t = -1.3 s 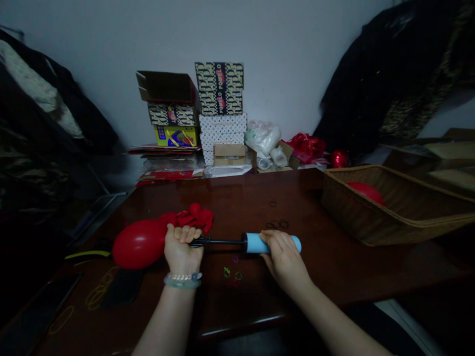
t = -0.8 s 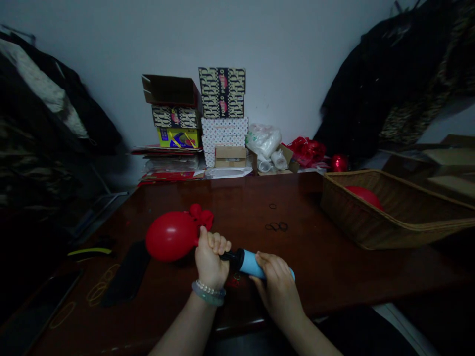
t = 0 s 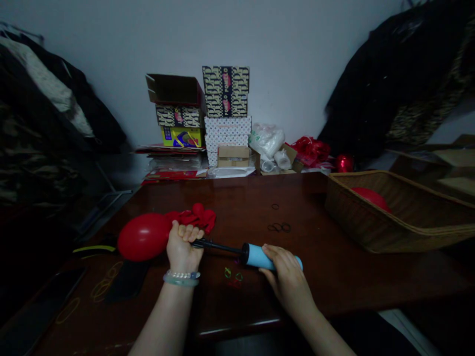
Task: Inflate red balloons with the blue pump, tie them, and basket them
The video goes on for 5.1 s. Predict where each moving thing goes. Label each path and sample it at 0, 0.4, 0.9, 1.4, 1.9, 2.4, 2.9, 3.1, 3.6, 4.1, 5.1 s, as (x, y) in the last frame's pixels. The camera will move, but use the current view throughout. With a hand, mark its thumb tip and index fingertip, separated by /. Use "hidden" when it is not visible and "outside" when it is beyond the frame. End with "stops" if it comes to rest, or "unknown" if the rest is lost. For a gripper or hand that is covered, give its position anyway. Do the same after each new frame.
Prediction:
red balloon: (145, 237) (153, 235) (172, 233) (145, 233) (143, 233) (172, 232) (145, 235) (132, 237) (144, 233) (170, 231) (137, 234)
left hand: (180, 219)/(181, 238) (186, 219)/(188, 240) (204, 222)/(207, 245) (185, 218)/(186, 239) (180, 217)/(182, 239) (204, 221)/(207, 245) (183, 218)/(184, 238) (174, 218)/(173, 237) (182, 217)/(183, 239) (206, 221)/(208, 245) (176, 215)/(177, 239)
right hand: (264, 266)/(264, 250) (268, 267)/(266, 252) (259, 273)/(258, 258) (260, 269)/(261, 252) (264, 270)/(265, 254) (257, 275)/(258, 258) (258, 271)/(259, 252) (263, 268)/(263, 251) (264, 269)/(263, 253) (256, 277)/(257, 259) (264, 270)/(263, 253)

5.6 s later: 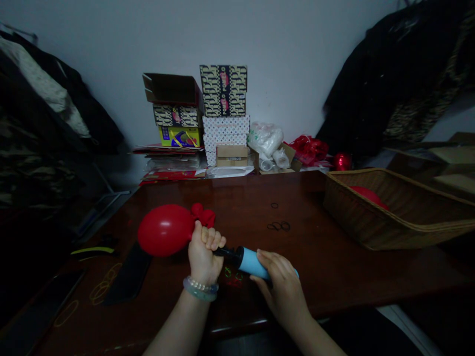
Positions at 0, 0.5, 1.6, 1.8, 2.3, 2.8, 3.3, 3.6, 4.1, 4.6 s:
red balloon: (166, 230) (151, 233) (167, 232) (167, 234) (138, 236) (141, 238) (170, 233) (163, 235) (131, 240) (153, 233)
left hand: (203, 220)/(202, 242) (188, 218)/(191, 240) (204, 221)/(205, 243) (205, 222)/(207, 245) (179, 218)/(180, 239) (181, 219)/(183, 240) (205, 222)/(208, 245) (202, 221)/(204, 243) (175, 219)/(175, 238) (192, 220)/(192, 241)
right hand: (257, 275)/(257, 257) (256, 272)/(257, 253) (256, 274)/(257, 257) (255, 274)/(256, 256) (260, 270)/(261, 252) (266, 269)/(265, 252) (257, 275)/(257, 258) (254, 275)/(255, 256) (264, 269)/(263, 252) (260, 272)/(261, 255)

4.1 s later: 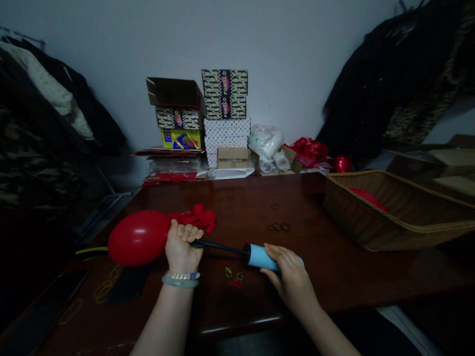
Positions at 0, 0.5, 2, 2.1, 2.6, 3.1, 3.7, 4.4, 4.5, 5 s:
red balloon: (139, 238) (159, 232) (145, 238) (151, 234) (165, 235) (136, 237) (154, 233) (155, 233) (145, 232) (143, 237)
left hand: (179, 218)/(180, 237) (196, 220)/(196, 240) (186, 218)/(188, 239) (191, 219)/(192, 240) (204, 220)/(208, 243) (175, 216)/(180, 238) (194, 219)/(196, 240) (192, 218)/(196, 239) (184, 217)/(187, 237) (181, 219)/(183, 238)

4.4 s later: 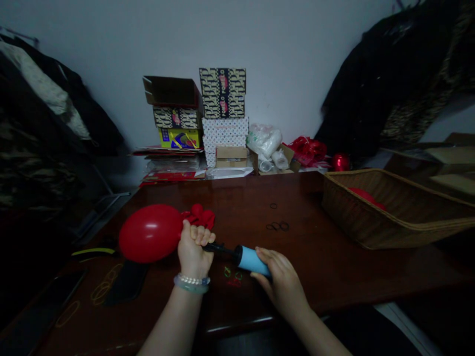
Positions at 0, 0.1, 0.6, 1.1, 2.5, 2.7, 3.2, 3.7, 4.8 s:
red balloon: (151, 233) (140, 233) (139, 237) (172, 233) (161, 232) (173, 232) (152, 233) (138, 239) (148, 234)
blue and black hand pump: (246, 259) (248, 257) (253, 255) (251, 262) (252, 261) (252, 262) (248, 257) (253, 252) (249, 257)
left hand: (189, 218)/(193, 239) (181, 217)/(184, 237) (178, 219)/(180, 239) (207, 222)/(209, 244) (200, 221)/(200, 242) (208, 222)/(209, 245) (189, 219)/(192, 239) (175, 221)/(177, 239) (188, 220)/(191, 240)
right hand: (256, 272)/(257, 253) (259, 270)/(260, 252) (266, 267)/(265, 250) (256, 274)/(257, 256) (258, 273)/(259, 252) (255, 274)/(256, 254) (258, 271)/(259, 249) (268, 265)/(267, 245) (260, 270)/(261, 249)

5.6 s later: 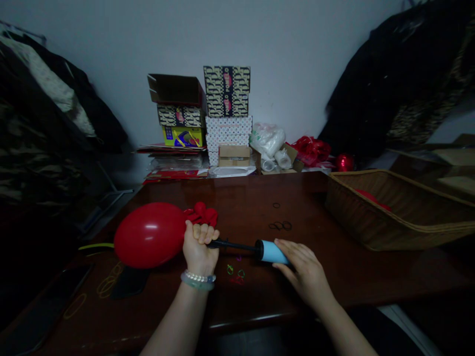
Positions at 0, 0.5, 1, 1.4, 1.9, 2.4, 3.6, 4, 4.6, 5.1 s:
red balloon: (150, 235) (171, 233) (142, 232) (146, 229) (180, 224) (157, 223) (178, 224) (151, 221) (146, 225) (169, 222)
blue and black hand pump: (264, 251) (259, 257) (258, 252) (258, 254) (256, 261) (254, 259) (256, 263) (253, 258) (253, 261) (250, 265)
left hand: (191, 218)/(195, 240) (210, 221)/(214, 243) (184, 215)/(188, 236) (184, 214)/(185, 234) (215, 217)/(214, 239) (194, 214)/(194, 232) (216, 218)/(216, 240) (192, 213)/(193, 233) (190, 213)/(190, 233) (206, 216)/(209, 239)
right hand: (277, 263)/(275, 243) (264, 268)/(264, 247) (271, 265)/(271, 244) (271, 267)/(270, 247) (261, 274)/(261, 253) (267, 274)/(265, 251) (260, 276)/(261, 254) (263, 273)/(262, 251) (263, 275)/(263, 255) (255, 277)/(255, 255)

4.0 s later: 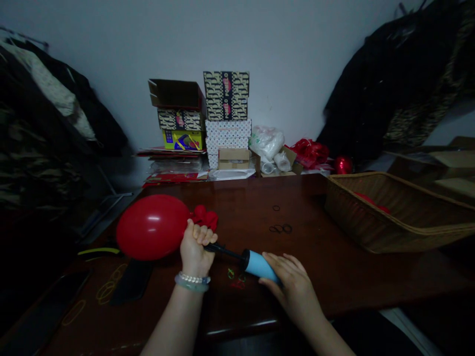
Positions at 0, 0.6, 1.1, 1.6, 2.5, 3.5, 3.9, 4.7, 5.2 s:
red balloon: (153, 226) (148, 230) (171, 227) (139, 236) (167, 233) (152, 237) (170, 234) (142, 236) (151, 235)
blue and black hand pump: (254, 263) (254, 266) (251, 269) (256, 262) (252, 265) (263, 265) (253, 265) (265, 265) (260, 266)
left hand: (193, 218)/(194, 238) (192, 218)/(192, 238) (208, 221)/(210, 244) (181, 219)/(182, 238) (210, 223)/(210, 245) (195, 222)/(194, 241) (211, 224)/(209, 245) (189, 221)/(186, 240) (201, 222)/(197, 241)
right hand: (264, 277)/(263, 255) (264, 280)/(264, 259) (256, 281)/(256, 259) (273, 276)/(270, 255) (257, 277)/(257, 255) (278, 278)/(275, 257) (262, 276)/(259, 255) (282, 278)/(279, 257) (271, 278)/(269, 258)

